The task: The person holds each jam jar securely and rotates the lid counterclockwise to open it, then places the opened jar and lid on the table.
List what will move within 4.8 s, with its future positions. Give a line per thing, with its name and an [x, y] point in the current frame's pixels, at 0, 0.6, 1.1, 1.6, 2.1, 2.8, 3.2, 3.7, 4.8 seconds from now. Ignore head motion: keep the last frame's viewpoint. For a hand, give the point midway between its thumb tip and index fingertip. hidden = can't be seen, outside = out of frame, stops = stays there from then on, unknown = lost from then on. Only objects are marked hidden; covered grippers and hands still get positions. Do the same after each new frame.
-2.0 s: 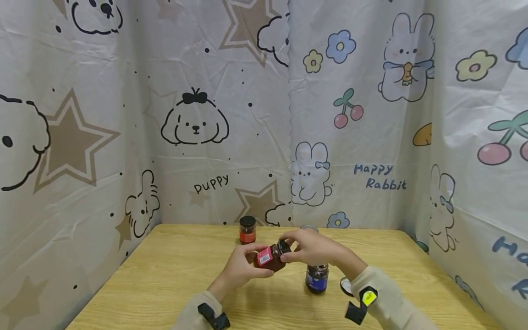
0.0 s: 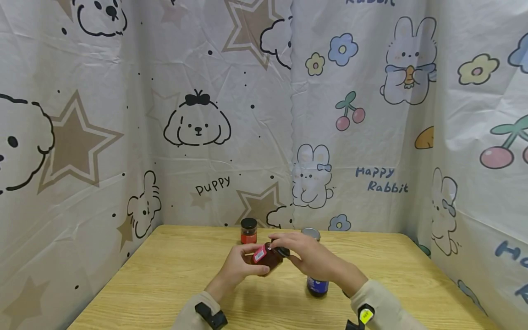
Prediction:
red jam jar with pink label: [266, 258] [266, 257] [267, 255] [266, 257] [260, 255] [258, 254] [250, 255] [246, 261] [245, 264]
black jar lid with white inside: [281, 251] [280, 253] [276, 245] [282, 239] [279, 240] [279, 244] [276, 250] [275, 268] [275, 276]
left hand: [268, 253] [267, 253] [268, 254] [267, 255] [264, 251] [260, 249] [251, 250] [248, 258] [247, 261]
right hand: [278, 250] [278, 249] [278, 246] [279, 241] [278, 241] [277, 243] [274, 248] [272, 264] [272, 272]

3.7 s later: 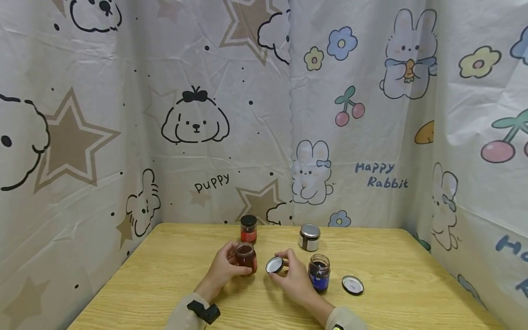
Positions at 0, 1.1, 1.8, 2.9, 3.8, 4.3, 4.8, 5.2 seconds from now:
black jar lid with white inside: [275, 265] [276, 273] stops
left hand: [248, 255] [247, 259] [248, 258] [249, 256] [249, 254] [249, 255] [249, 252] [244, 240]

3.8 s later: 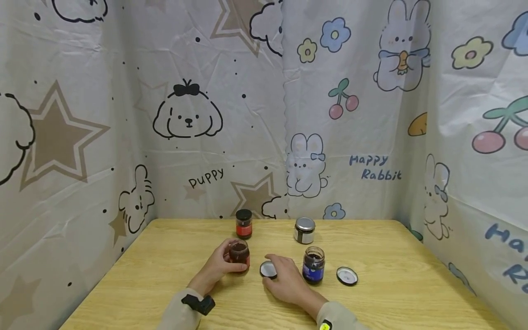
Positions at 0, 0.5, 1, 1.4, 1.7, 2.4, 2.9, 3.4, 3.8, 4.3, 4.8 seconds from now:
left hand: [245, 248] [245, 249] [244, 246] [239, 235] [242, 221] [272, 208] [289, 211] [299, 220] [301, 229] stops
right hand: [264, 263] [264, 261] [262, 258] [260, 249] [267, 233] [323, 205] [353, 218] [363, 249] stops

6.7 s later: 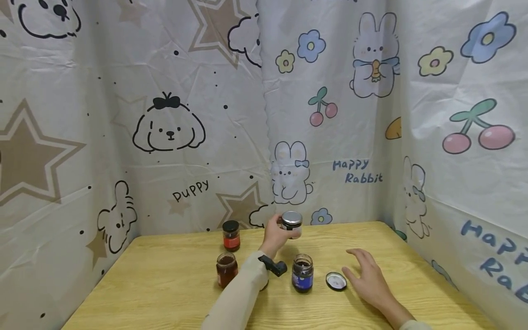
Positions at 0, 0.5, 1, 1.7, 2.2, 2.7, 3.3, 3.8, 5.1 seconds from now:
dark jam jar with white label: [291, 227] [290, 222] [289, 214] [280, 222] [267, 240] [266, 245] stops
silver jar lid: [292, 217] [291, 211] [291, 204] [285, 214] [274, 232] [275, 239] stops
left hand: [292, 222] [292, 217] [290, 210] [284, 219] [271, 236] [273, 243] stops
right hand: [342, 255] [340, 246] [332, 233] [298, 214] [280, 224] [274, 231] [270, 235] stops

